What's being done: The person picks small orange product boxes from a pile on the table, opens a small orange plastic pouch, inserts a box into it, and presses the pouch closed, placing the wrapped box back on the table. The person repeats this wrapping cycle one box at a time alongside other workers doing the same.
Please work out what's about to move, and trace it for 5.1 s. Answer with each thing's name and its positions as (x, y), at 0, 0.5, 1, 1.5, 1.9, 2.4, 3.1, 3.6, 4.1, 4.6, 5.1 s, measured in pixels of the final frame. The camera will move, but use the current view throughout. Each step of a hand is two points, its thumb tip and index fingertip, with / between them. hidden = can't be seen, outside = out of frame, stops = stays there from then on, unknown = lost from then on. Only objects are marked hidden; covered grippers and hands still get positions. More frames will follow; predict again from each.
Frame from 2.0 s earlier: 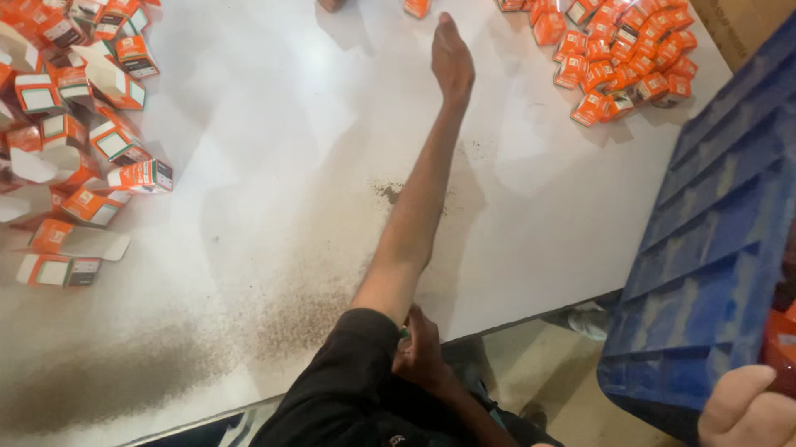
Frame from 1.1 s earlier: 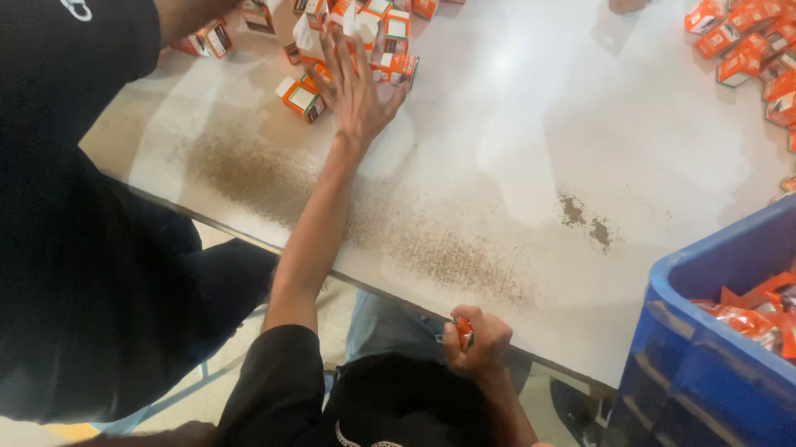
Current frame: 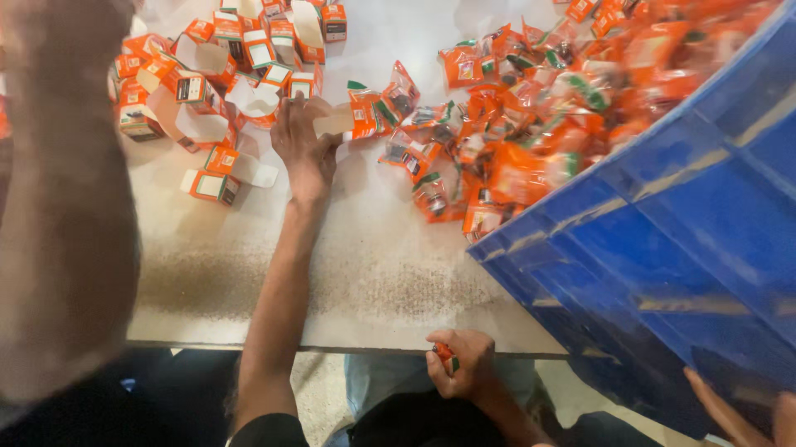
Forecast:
small orange product box: (342, 120) (345, 122) (343, 158) (425, 260) (484, 308) (489, 305) (481, 298) (483, 303) (510, 327) (490, 251) (486, 245)
orange plastic pouch: (445, 356) (462, 351) (459, 355) (458, 364) (458, 373) (462, 378) (467, 386) (461, 364) (453, 371) hidden hidden
heap of orange plastic pouches: (535, 124) (535, 124) (535, 124) (535, 124) (535, 124) (535, 124) (535, 124) (535, 124) (535, 124) (447, 209) (454, 188)
left hand: (338, 140)/(337, 138) (353, 138)/(348, 135) (355, 146)/(345, 154) (434, 288)/(416, 243) (485, 320)/(473, 307) (498, 324)/(501, 285) (482, 317)/(494, 275) (483, 323)/(507, 287) (493, 332)/(513, 323) (482, 269)/(506, 248) (485, 267)/(493, 228)
right hand: (432, 352)/(433, 338) (449, 346)/(450, 333) (446, 351)/(448, 338) (447, 360)/(448, 347) (444, 371)/(447, 357) (427, 375)/(426, 365) (478, 357)/(461, 372) (438, 356)/(446, 369) (431, 364)/(442, 372) (465, 288)/(548, 260) (461, 285)/(533, 249)

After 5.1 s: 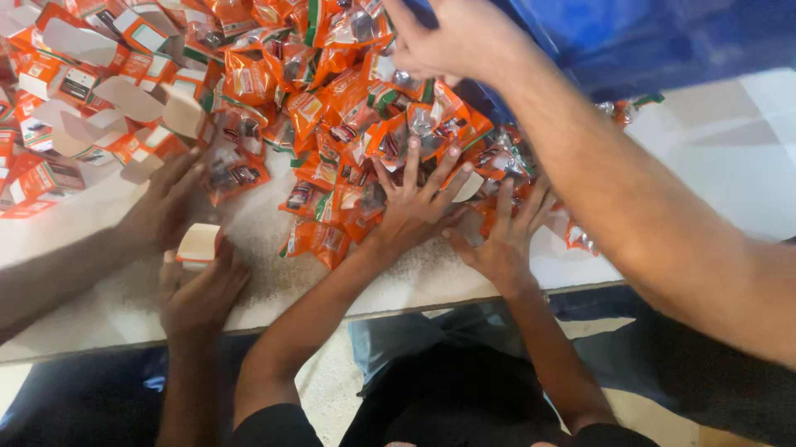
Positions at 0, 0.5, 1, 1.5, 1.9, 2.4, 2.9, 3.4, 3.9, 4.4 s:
small orange product box: (464, 186) (458, 162) (460, 157) (457, 144) (489, 77) outside (434, 36) (442, 117) (487, 223) (488, 211)
orange plastic pouch: hidden hidden hidden hidden hidden hidden hidden (493, 109) (549, 243) (527, 228)
heap of orange plastic pouches: (386, 124) (395, 100) (451, 76) (432, 58) (461, 15) outside (420, 31) (460, 86) stops
left hand: (467, 209)/(468, 166) (465, 189)/(457, 138) (465, 184)/(447, 133) (451, 178)/(448, 114) (474, 104)/(488, 36) outside (434, 64)/(418, 12) (442, 156)/(424, 71) (498, 239)/(498, 193) (492, 236)/(499, 177)
right hand: (442, 233)/(510, 182) (447, 211)/(497, 151) (446, 204)/(511, 147) (444, 176)/(499, 126) (476, 94)/(530, 41) outside (435, 57)/(461, 7) (485, 121)/(487, 83) (572, 204)/(542, 215) (527, 241)/(539, 209)

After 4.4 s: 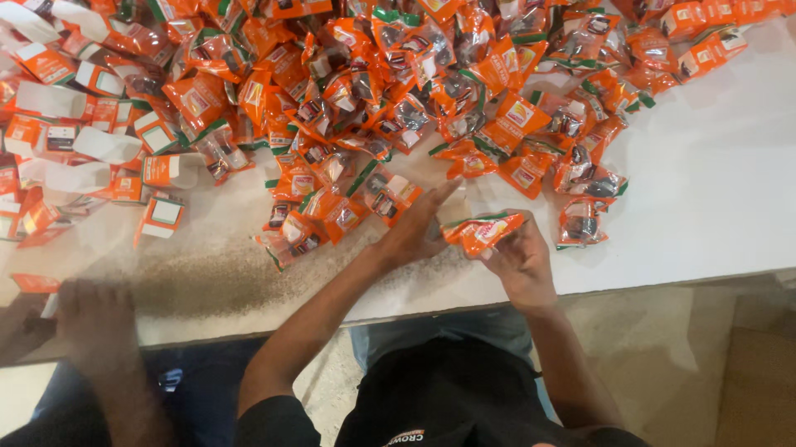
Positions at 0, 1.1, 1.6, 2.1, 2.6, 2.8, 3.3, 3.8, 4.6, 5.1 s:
small orange product box: (450, 214) (459, 203) (480, 194) (484, 192) (496, 187) (498, 183) (494, 171) (486, 149) stops
orange plastic pouch: (483, 232) (465, 211) (480, 210) (482, 204) (489, 197) hidden hidden hidden hidden hidden
left hand: (457, 238)/(458, 179) (476, 239)/(470, 173) (488, 234)/(485, 168) (479, 224)/(479, 164) (485, 212)/(478, 177) (478, 216)/(490, 181) (483, 194)/(482, 166) (472, 181)/(467, 169) (470, 176)/(475, 162) (469, 180)/(467, 174)
right hand: (481, 246)/(495, 211) (476, 230)/(471, 199) (496, 226)/(488, 208) (474, 246)/(475, 207) (496, 216)/(516, 179) (493, 220)/(500, 183) (496, 196)/(489, 169) (488, 180)/(490, 166) (485, 170)/(485, 158) (490, 181)/(486, 170)

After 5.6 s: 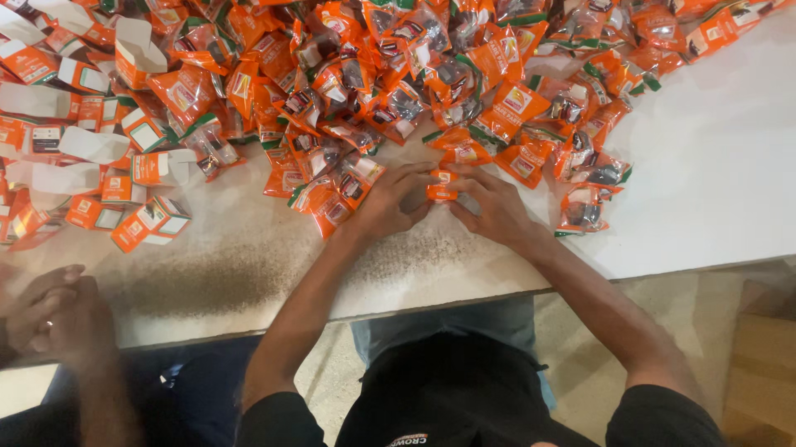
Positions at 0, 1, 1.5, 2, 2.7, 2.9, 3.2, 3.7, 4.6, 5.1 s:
small orange product box: (442, 186) (464, 197) (684, 108) (727, 77) stops
small orange product box: (139, 52) (139, 52) (139, 52) (139, 52) (220, 13) (442, 157) (466, 190) (474, 186) (466, 178) (473, 172)
orange plastic pouch: (338, 199) (338, 199) (387, 175) (485, 234) (479, 221) (503, 206) (483, 180) (476, 190) (467, 185) (470, 181)
left hand: (433, 206)/(436, 178) (401, 202)/(413, 171) (379, 172)/(383, 150) (244, 103)/(176, 59) (261, 39)/outside (447, 189)/(431, 143) (473, 217)/(463, 178) (478, 216)/(465, 175) (475, 206)/(467, 155) (469, 196)/(461, 164)
right hand: (448, 206)/(447, 186) (465, 219)/(468, 206) (621, 149)/(667, 119) (471, 226)/(467, 210) (488, 232)/(479, 197) (497, 214)/(497, 193) (478, 188)/(497, 164) (474, 210)/(491, 197) (473, 178)/(474, 170) (465, 210)/(471, 174)

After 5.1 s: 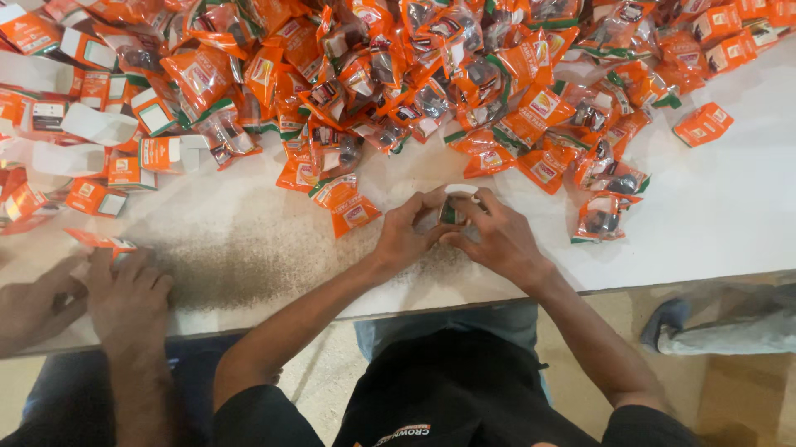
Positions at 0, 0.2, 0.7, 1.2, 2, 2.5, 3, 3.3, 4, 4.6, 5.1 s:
small orange product box: (456, 206) (458, 206) (443, 174) (442, 189) (446, 181) (461, 192) (701, 138) (718, 131) stops
orange plastic pouch: (346, 205) (346, 205) (346, 205) (346, 205) (346, 205) (346, 205) (407, 219) (458, 216) (457, 240) stops
handful of open orange boxes: hidden hidden hidden hidden hidden hidden hidden (115, 118) (115, 118) (148, 108) hidden
left hand: (452, 226)/(445, 192) (451, 231)/(449, 201) (440, 196)/(444, 182) (435, 212)/(441, 194) (445, 201)/(442, 186) (433, 205)/(436, 186) (400, 220)/(401, 204) (449, 219)/(449, 204) (218, 143)/(122, 81) (180, 112)/(156, 99) unknown
right hand: (447, 241)/(454, 205) (456, 236)/(474, 200) (447, 203)/(443, 182) (453, 206)/(451, 187) (462, 203)/(457, 189) (474, 213)/(475, 206) (699, 152)/(732, 136) (454, 246)/(450, 206) (455, 251)/(447, 223) (462, 249)/(451, 222) (460, 259)/(448, 226)

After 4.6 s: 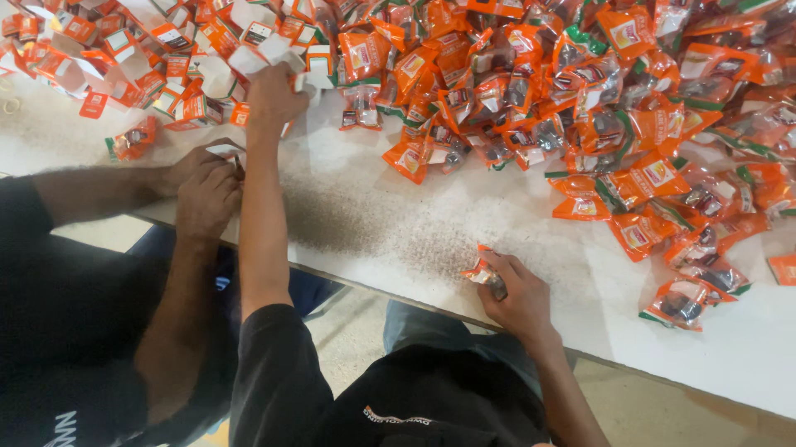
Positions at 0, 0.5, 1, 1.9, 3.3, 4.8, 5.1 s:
orange plastic pouch: (486, 273) (486, 275) (489, 277) (492, 270) (483, 271) (518, 257) (517, 248)
handful of open orange boxes: (289, 77) hidden hidden (744, 36) stops
handful of open orange boxes: hidden hidden hidden (273, 32) outside outside outside
right hand: (485, 281)/(484, 253) (480, 290)/(480, 256) (485, 292)/(482, 260) (486, 286)/(488, 251) (478, 290)/(475, 258) (508, 274)/(512, 239) (507, 267)/(517, 234)

